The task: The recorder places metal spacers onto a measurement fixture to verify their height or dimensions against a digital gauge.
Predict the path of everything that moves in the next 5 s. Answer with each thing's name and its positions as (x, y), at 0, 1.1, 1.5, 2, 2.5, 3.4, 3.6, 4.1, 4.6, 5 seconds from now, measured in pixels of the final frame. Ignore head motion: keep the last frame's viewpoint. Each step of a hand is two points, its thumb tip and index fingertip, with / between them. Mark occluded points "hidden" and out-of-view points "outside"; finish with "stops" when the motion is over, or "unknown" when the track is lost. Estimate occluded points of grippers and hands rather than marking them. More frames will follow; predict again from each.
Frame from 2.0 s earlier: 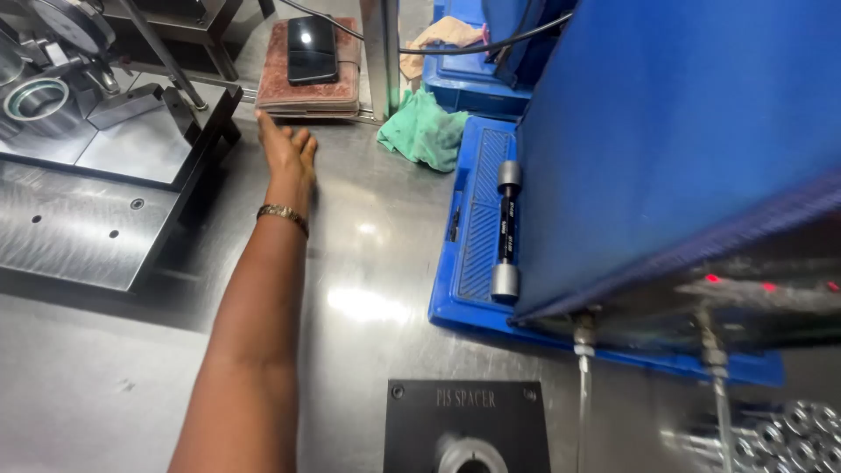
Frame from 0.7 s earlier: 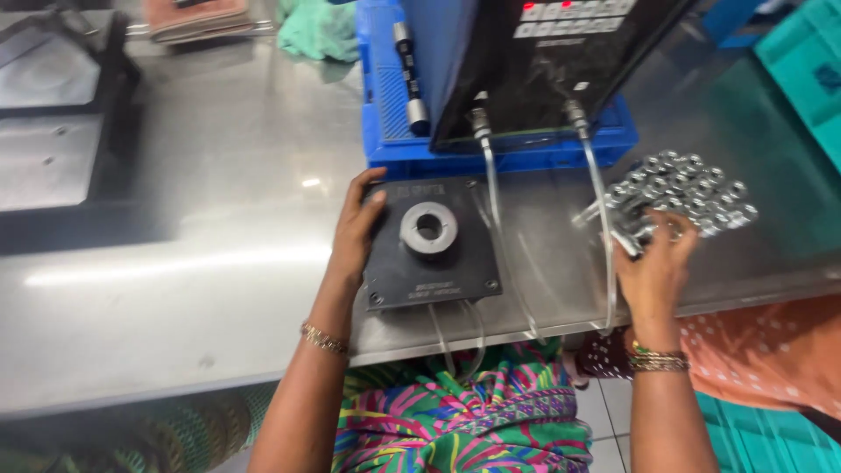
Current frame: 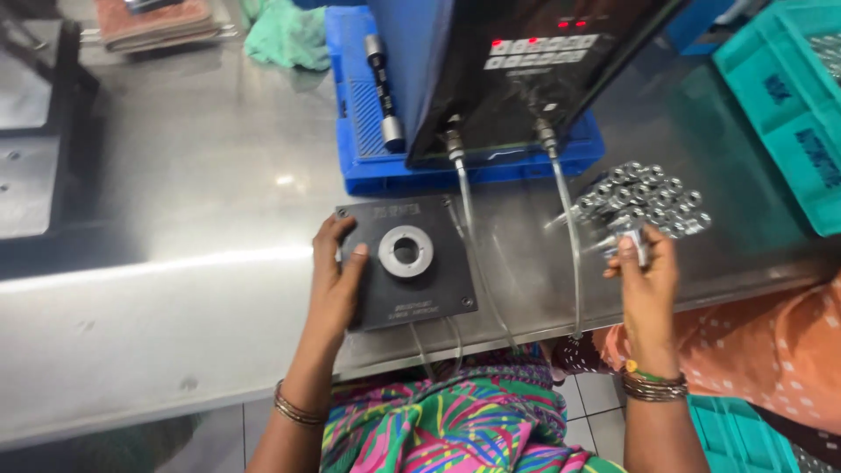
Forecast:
black square gauge fixture with steel ring: (406, 260) (395, 275) stops
cylindrical metal spacer: (633, 246) (371, 277) (383, 271) (418, 262) (398, 277) (71, 302) stops
cylindrical metal spacer: hidden hidden hidden (568, 228) (550, 227) (377, 268) (384, 268) (401, 268) (420, 268) (383, 242)
cylindrical metal spacer: hidden hidden hidden hidden hidden hidden hidden (583, 215) (600, 220) (477, 239)
left hand: (362, 247)/(351, 220) (346, 251)/(357, 231) (424, 274)/(398, 245) (437, 270)/(425, 241) (430, 273)/(400, 256) (323, 230)/(298, 212) (397, 225)/(380, 213) (417, 289)/(426, 270) (426, 280)/(428, 253) (415, 241)/(381, 223)
right hand: (610, 243)/(623, 224) (379, 290)/(366, 243) (579, 203)/(587, 188) (558, 227)/(573, 206) (532, 236)/(542, 205) (381, 292)/(364, 244) (391, 286)/(385, 239) (573, 224)/(593, 196) (584, 221)/(595, 209) (465, 253)/(466, 220)

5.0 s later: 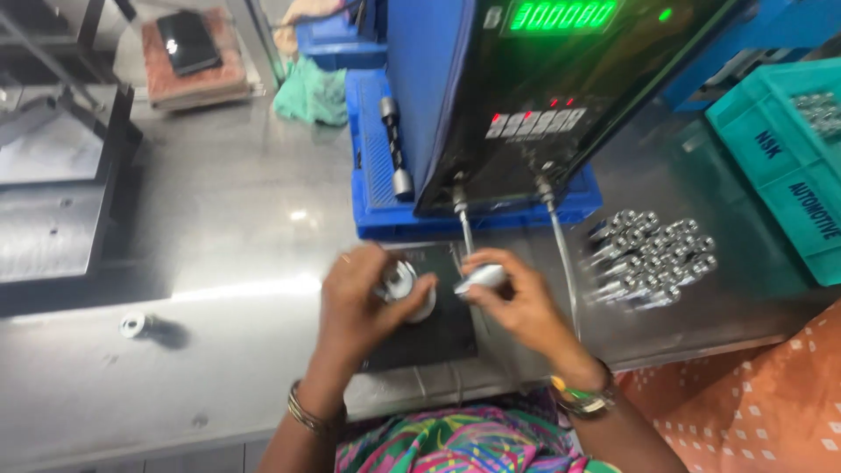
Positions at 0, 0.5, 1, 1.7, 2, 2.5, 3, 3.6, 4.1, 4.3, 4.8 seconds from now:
cylindrical metal spacer: (398, 280) (175, 298) (146, 322) stops
cylindrical metal spacer: (482, 279) (407, 291) (407, 283) (399, 298) (404, 299) (405, 297) (404, 302) (407, 296) stops
left hand: (426, 280)/(395, 263) (219, 297)/(206, 293) (405, 257)/(394, 245) (351, 266)/(363, 257) (373, 272)/(382, 262) (375, 271)/(386, 261) (370, 275)/(385, 264) (346, 279)/(379, 264) (347, 281)/(381, 266) (346, 278)/(380, 265) (345, 282)/(373, 262)
right hand: (471, 291)/(472, 261) (402, 316)/(379, 284) (396, 316)/(390, 277) (384, 309)/(383, 281) (380, 301)/(388, 282) (384, 309)/(389, 287) (379, 307)/(387, 297) (371, 290)/(390, 288) (374, 290)/(396, 293) (374, 292)/(389, 285) (376, 305)/(387, 293)

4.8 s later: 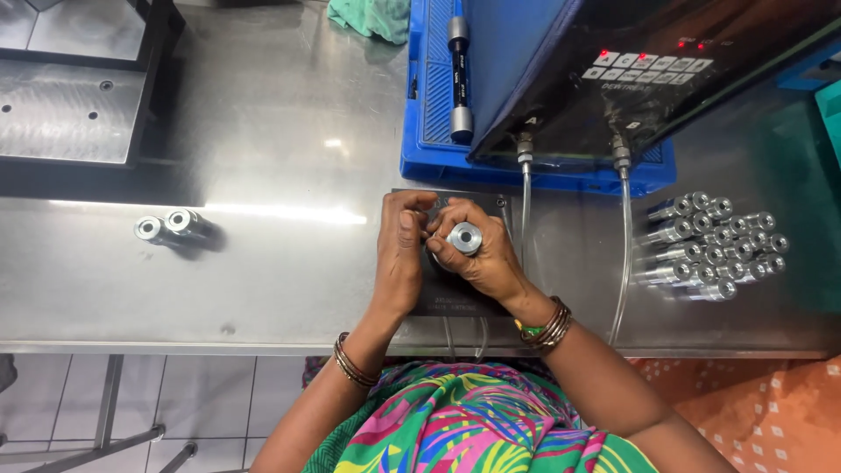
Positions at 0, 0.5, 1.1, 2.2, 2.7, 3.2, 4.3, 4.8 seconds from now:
cylindrical metal spacer: (463, 238) (565, 157) (516, 213) (467, 247) (538, 213) (519, 241) (447, 246) (469, 244)
left hand: (406, 214)/(432, 200) (479, 258)/(461, 245) (470, 225)/(462, 190) (437, 207)/(436, 192) (492, 272)/(467, 247) (505, 277)/(475, 236) (382, 187)/(394, 209) (492, 255)/(470, 227)
right hand: (429, 246)/(441, 235) (618, 133)/(588, 128) (517, 215)/(524, 172) (451, 262)/(456, 222) (570, 206)/(540, 177) (563, 245)/(529, 216) (450, 263)/(444, 215) (649, 228)/(666, 219)

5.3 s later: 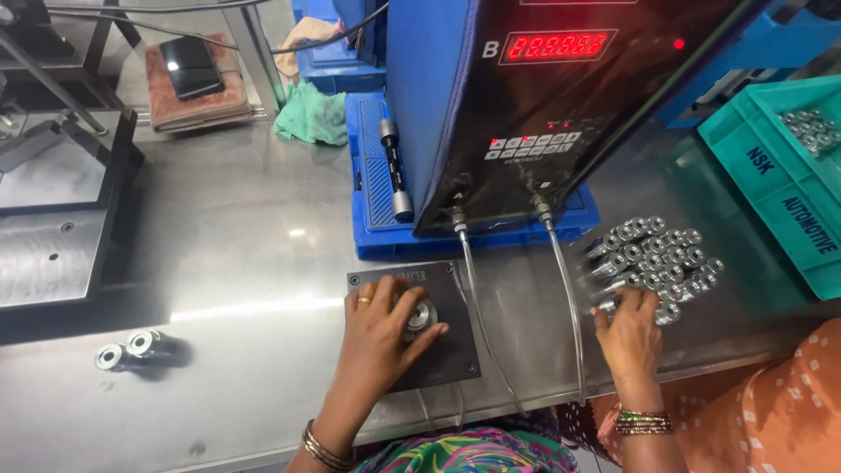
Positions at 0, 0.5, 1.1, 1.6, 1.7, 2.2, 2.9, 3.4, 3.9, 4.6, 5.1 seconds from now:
cylindrical metal spacer: (418, 317) (431, 316) (235, 342) (142, 372) stops
cylindrical metal spacer: (610, 306) (615, 280) (394, 325) (383, 328) (383, 328) (384, 324) (427, 301) (373, 332) (363, 338) (393, 329) (419, 321)
left hand: (435, 331)/(428, 300) (448, 326)/(423, 299) (263, 329)/(234, 333) (320, 293)/(307, 283) (338, 293)/(325, 284) (347, 302)/(336, 296) (414, 352)/(392, 327) (352, 309)/(348, 291) (360, 305)/(350, 288) (417, 331)/(415, 302) (430, 330)/(437, 301)
right hand: (593, 307)/(625, 292) (592, 282)/(610, 253) (399, 333)/(392, 293) (404, 341)/(371, 306) (396, 343)/(368, 304) (393, 340)/(373, 301) (466, 280)/(445, 259) (396, 338)/(388, 291) (390, 345)/(375, 300) (578, 253)/(591, 240) (577, 263)/(599, 237)

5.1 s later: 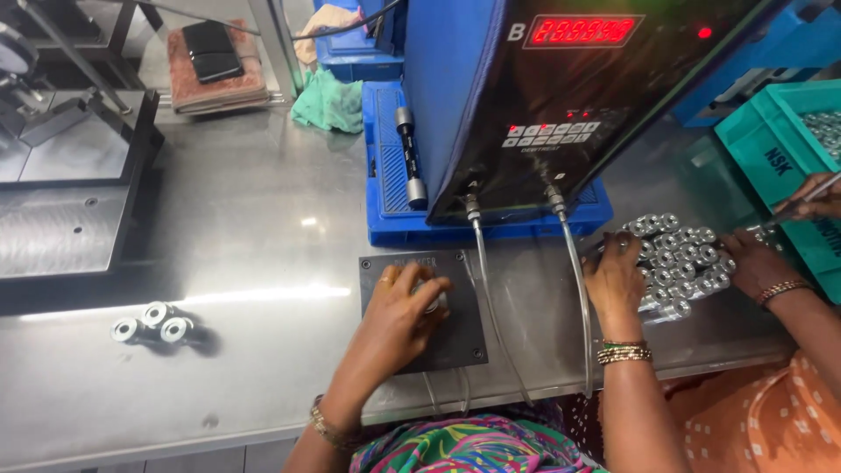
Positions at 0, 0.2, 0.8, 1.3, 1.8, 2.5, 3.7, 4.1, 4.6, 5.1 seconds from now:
cylindrical metal spacer: (432, 302) (432, 300) (427, 294) (427, 299) (231, 310) (114, 333) (143, 320) stops
cylindrical metal spacer: hidden hidden (639, 297) (627, 307) (638, 280) (387, 316) (426, 300) (429, 299) (316, 267) (171, 327)
cylindrical metal spacer: hidden hidden hidden (640, 320) (637, 313) (414, 333) (519, 291) (517, 286) (418, 302) (413, 289)
left hand: (439, 316)/(448, 287) (443, 318)/(445, 288) (452, 302)/(427, 281) (449, 298)/(421, 288) (253, 301)/(229, 304) (178, 305)/(155, 308) (440, 315)/(435, 296) (443, 312)/(438, 285) (345, 259)/(314, 262) (241, 287)/(225, 286)
right hand: (585, 259)/(609, 233) (588, 270)/(615, 245) (624, 300)/(655, 285) (608, 309)/(646, 292) (628, 279)/(649, 256) (405, 329)/(395, 287) (528, 262)/(518, 277) (509, 284)/(513, 271) (407, 315)/(410, 281) (407, 320)/(386, 278)

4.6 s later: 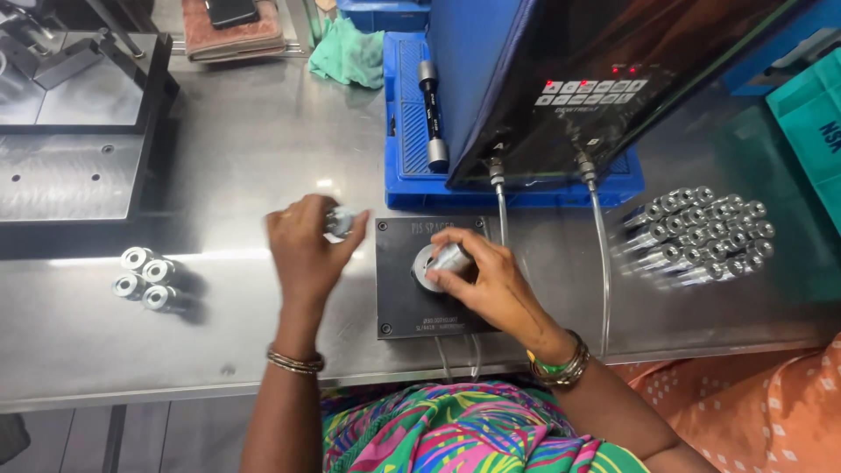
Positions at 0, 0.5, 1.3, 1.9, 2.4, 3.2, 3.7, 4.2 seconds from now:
cylindrical metal spacer: (340, 222) (193, 275) (215, 272) stops
cylindrical metal spacer: (448, 263) (445, 247) (450, 251) (477, 262) (483, 254) (293, 243) (189, 270) (147, 291)
cylindrical metal spacer: hidden hidden hidden hidden (642, 240) (453, 254) (428, 265) (436, 264)
cylindrical metal spacer: hidden hidden hidden hidden hidden (485, 270) (497, 276) (509, 283)
left hand: (368, 217)/(337, 218) (262, 241)/(246, 238) (447, 236)/(430, 221) (470, 289)/(476, 264) (481, 278)/(473, 254) (317, 234)/(288, 241) (210, 266)/(181, 266) (346, 251)/(318, 229)
right hand: (431, 278)/(435, 243) (430, 282)/(411, 238) (458, 266)/(460, 224) (637, 254)/(677, 227) (627, 247)/(661, 228) (444, 282)/(444, 232) (438, 285)/(419, 242) (492, 262)/(480, 229)

